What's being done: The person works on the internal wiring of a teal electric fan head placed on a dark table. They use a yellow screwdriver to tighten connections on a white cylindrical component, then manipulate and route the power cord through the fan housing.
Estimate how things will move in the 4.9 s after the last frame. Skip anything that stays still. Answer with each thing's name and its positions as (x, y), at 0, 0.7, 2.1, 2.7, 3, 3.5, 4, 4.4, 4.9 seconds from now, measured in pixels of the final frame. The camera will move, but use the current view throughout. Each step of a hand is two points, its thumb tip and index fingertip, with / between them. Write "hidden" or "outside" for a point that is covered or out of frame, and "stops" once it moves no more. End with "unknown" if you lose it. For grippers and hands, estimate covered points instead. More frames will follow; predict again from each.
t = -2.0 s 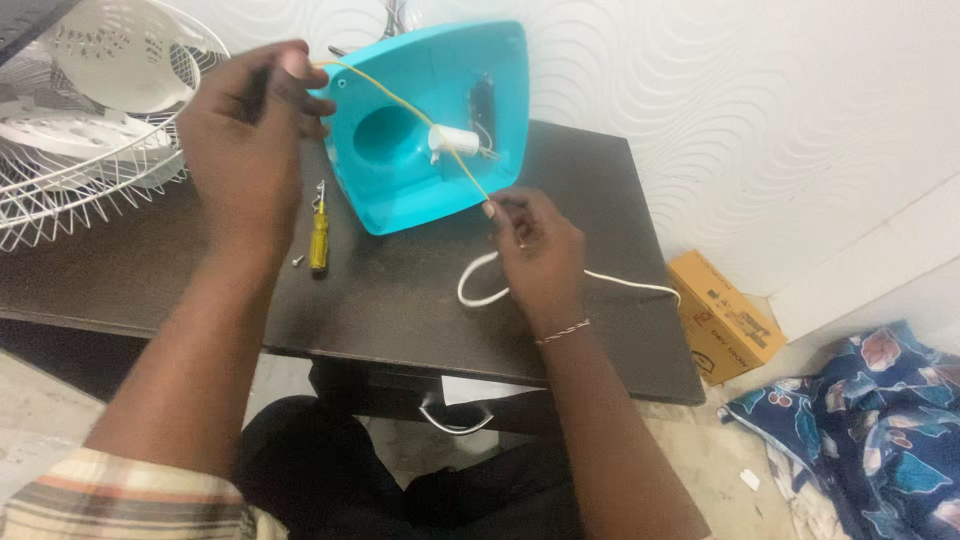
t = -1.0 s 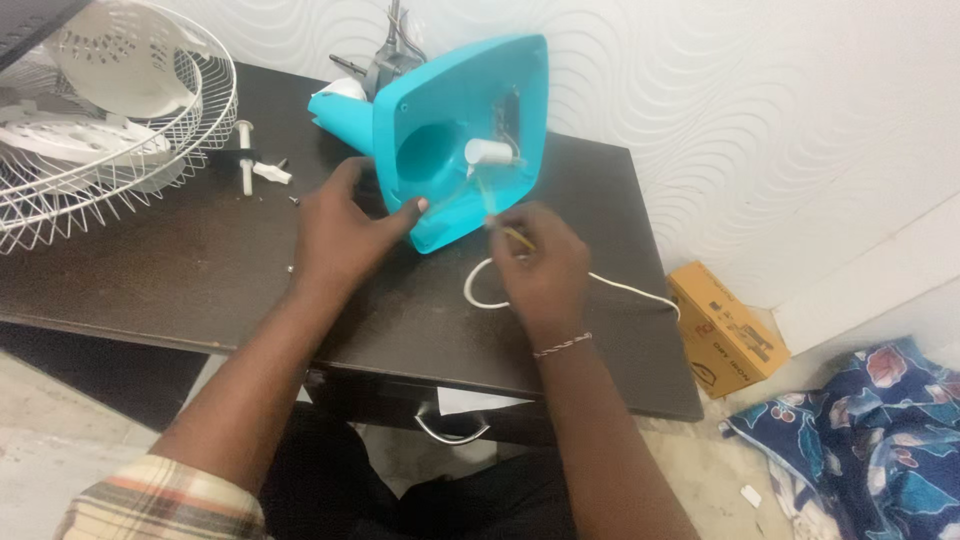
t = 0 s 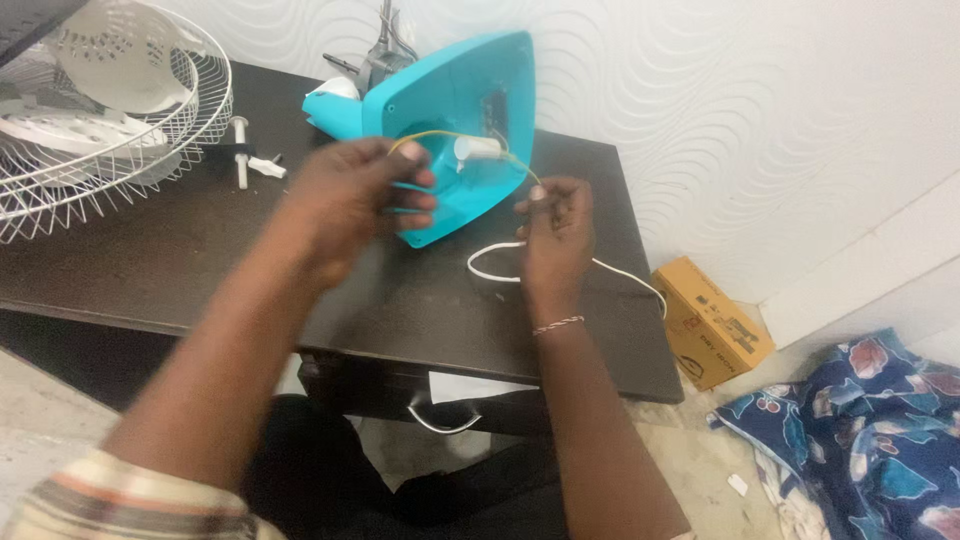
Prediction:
teal fan base with stand: (446, 135) (446, 135) (446, 135) (453, 140) (451, 143) (509, 161) (527, 175) (533, 170) (579, 166)
white power cord with yellow wire: (522, 240) (509, 241) (479, 253) (519, 257) (506, 256) (513, 304) (540, 308) (542, 313) (554, 314)
left hand: (408, 143)/(420, 163) (470, 220)/(473, 250) (392, 102)/(388, 94) (405, 142)/(371, 96) (410, 175)/(373, 129) (483, 228)/(460, 173) (365, 175)/(363, 161) (384, 183)/(379, 157) (394, 158)/(394, 141)
right hand: (533, 185)/(539, 185) (512, 193)/(525, 204) (465, 239)/(482, 247) (516, 217)/(525, 222) (493, 229)/(505, 227) (507, 219)/(510, 203) (520, 214)/(523, 203) (523, 203)/(532, 201) (562, 165)/(560, 162)

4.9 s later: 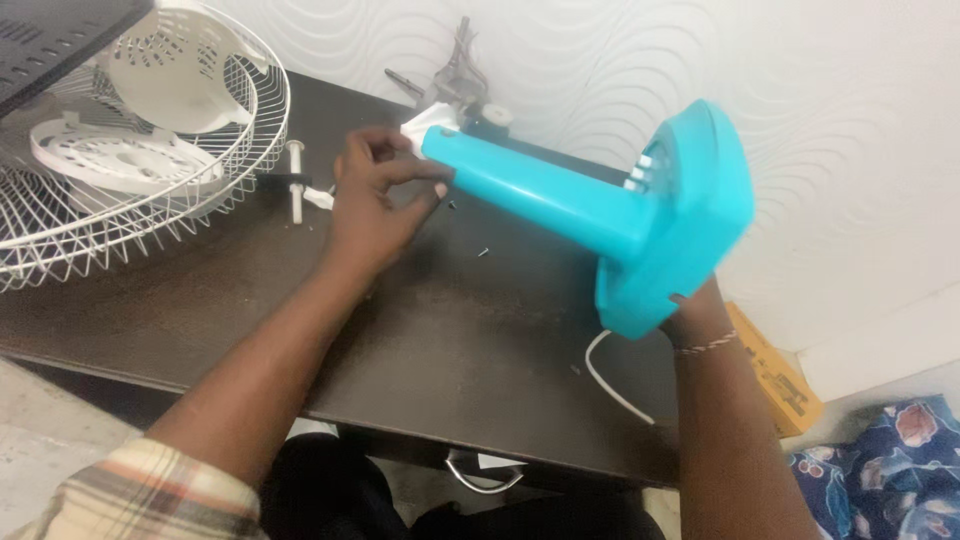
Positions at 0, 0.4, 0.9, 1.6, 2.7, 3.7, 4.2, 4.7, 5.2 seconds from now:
teal fan base with stand: (648, 222) (678, 227) (685, 232) (682, 236) (675, 198) (649, 175) (654, 181) (628, 181) (621, 189)
white power cord with yellow wire: (603, 378) (644, 380) (655, 377) (650, 379) (689, 332) (631, 399) (671, 409) (689, 368) (667, 359)
left hand: (442, 196)/(444, 177) (464, 205)/(435, 149) (497, 223)/(463, 170) (495, 224)/(460, 183) (509, 248)/(488, 208) (503, 257)/(474, 227) (487, 256)/(460, 219) (430, 196)/(406, 176) (409, 203)/(411, 187)
right hand: (625, 216)/(622, 210) (668, 173)/(660, 168) (679, 158)/(672, 159) (685, 153)/(678, 159) (901, 269)/(873, 280) (586, 332)/(600, 354) (584, 315)/(590, 320) (728, 295)/(745, 292) (691, 303)/(682, 305)

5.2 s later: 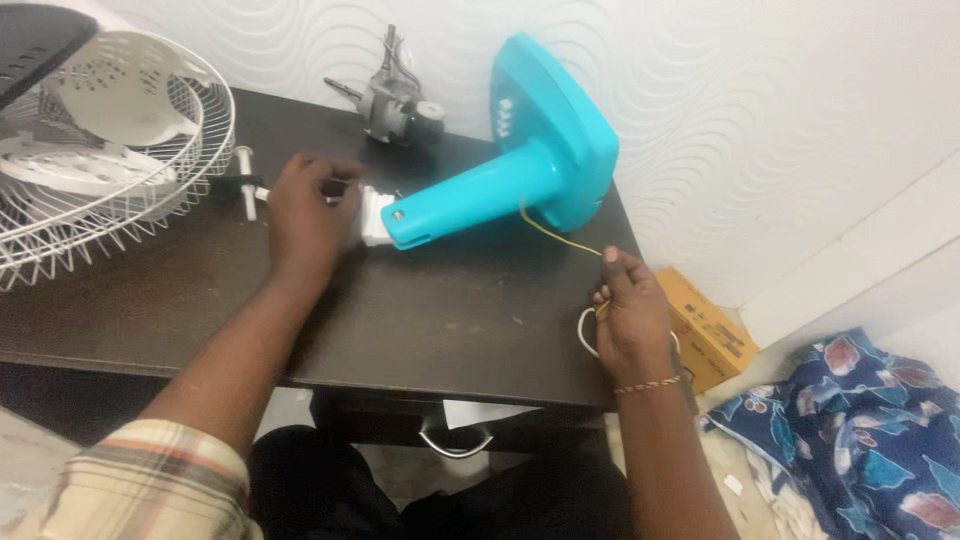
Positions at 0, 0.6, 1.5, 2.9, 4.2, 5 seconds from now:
white power cord with yellow wire: (600, 305) (593, 297) (577, 296) (571, 286) (564, 295) (571, 299)
left hand: (356, 188)/(355, 174) (577, 316)/(575, 263) (569, 289)/(564, 288) (455, 264)/(451, 260) (579, 178)/(508, 147) (580, 156)/(520, 120)
right hand: (612, 251)/(607, 256) (661, 228)/(645, 241) (588, 277)/(594, 274) (726, 277)/(715, 273) (636, 270)/(630, 256) (627, 273)/(634, 267)

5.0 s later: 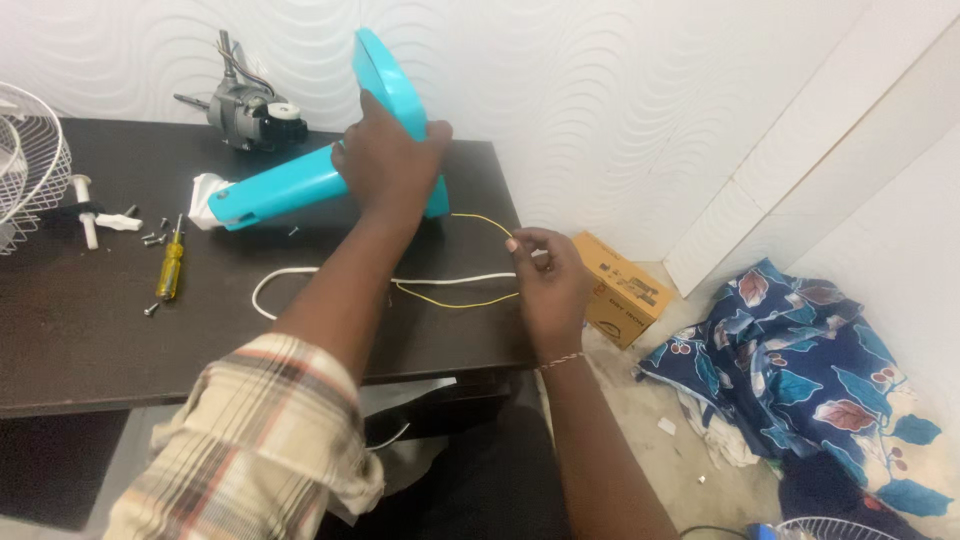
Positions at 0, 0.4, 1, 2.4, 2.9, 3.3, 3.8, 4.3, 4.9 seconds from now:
teal fan base with stand: (382, 143) (375, 129) (341, 80) (361, 145) (357, 149) (359, 157) (363, 158) (365, 155) (361, 148)
white power cord with yellow wire: (458, 280) (452, 282) (473, 296) (443, 267) (408, 296) (429, 294) (406, 295) (428, 328) (394, 299)
left hand: (438, 128)/(369, 99) (376, 117)/(310, 64) (183, 138)/(210, 74) (297, 225)/(274, 219) (295, 222)/(263, 226) (295, 223)/(265, 228) (299, 224)/(274, 233) (293, 218)/(276, 228) (289, 218)/(274, 224)
right hand: (508, 243)/(516, 235) (510, 242)/(513, 234) (601, 240)/(593, 234) (330, 256)/(346, 232) (352, 335)/(367, 323) (443, 342)/(434, 330) (396, 300)/(403, 285) (379, 300)/(382, 283) (334, 324)/(325, 310)

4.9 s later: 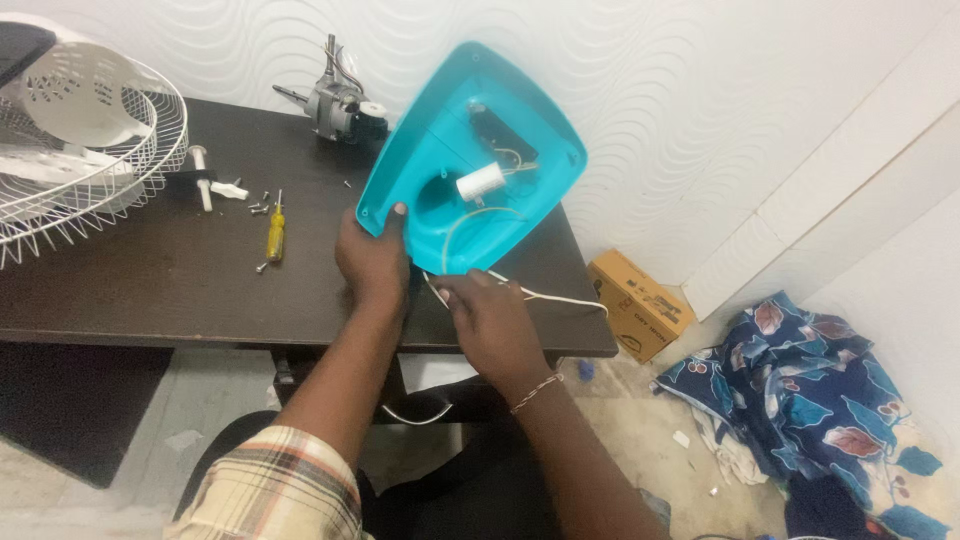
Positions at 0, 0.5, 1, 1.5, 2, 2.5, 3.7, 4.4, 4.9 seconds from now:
white power cord with yellow wire: (492, 279) (497, 279) (486, 283) (476, 279) (495, 272) (494, 280) (489, 274) (513, 281) (523, 278)
left hand: (401, 208)/(384, 212) (406, 207)/(384, 211) (404, 206)/(385, 212) (402, 202)/(383, 205) (399, 204)/(381, 205) (400, 208)/(380, 208) (406, 200)/(357, 193) (427, 224)/(351, 191) (418, 214)/(359, 199)
right hand: (445, 293)/(434, 282) (464, 296)/(426, 259) (498, 289)/(463, 263) (465, 274)/(461, 259) (453, 271)/(450, 259) (445, 293)/(427, 284) (439, 286)/(428, 277) (433, 279)/(435, 265) (443, 247)/(446, 242)

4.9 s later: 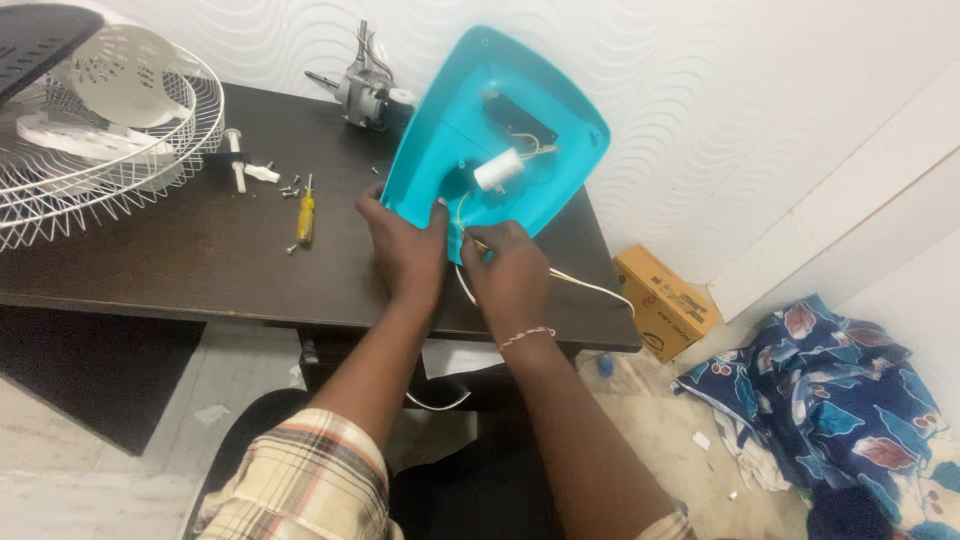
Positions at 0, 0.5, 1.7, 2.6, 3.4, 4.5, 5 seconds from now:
white power cord with yellow wire: (546, 272) (536, 262) (530, 263) (527, 273) (534, 261) (542, 260) (533, 257)
left hand: (442, 204)/(383, 187) (430, 197)/(383, 191) (427, 195)/(384, 192) (428, 203)/(385, 200) (423, 200)/(379, 200) stops
right hand: (466, 237)/(469, 233) (457, 219)/(451, 208) (456, 201)/(444, 185) (437, 198)/(428, 180) (447, 205)/(450, 193) (463, 228)/(457, 222) (451, 219)/(445, 203)

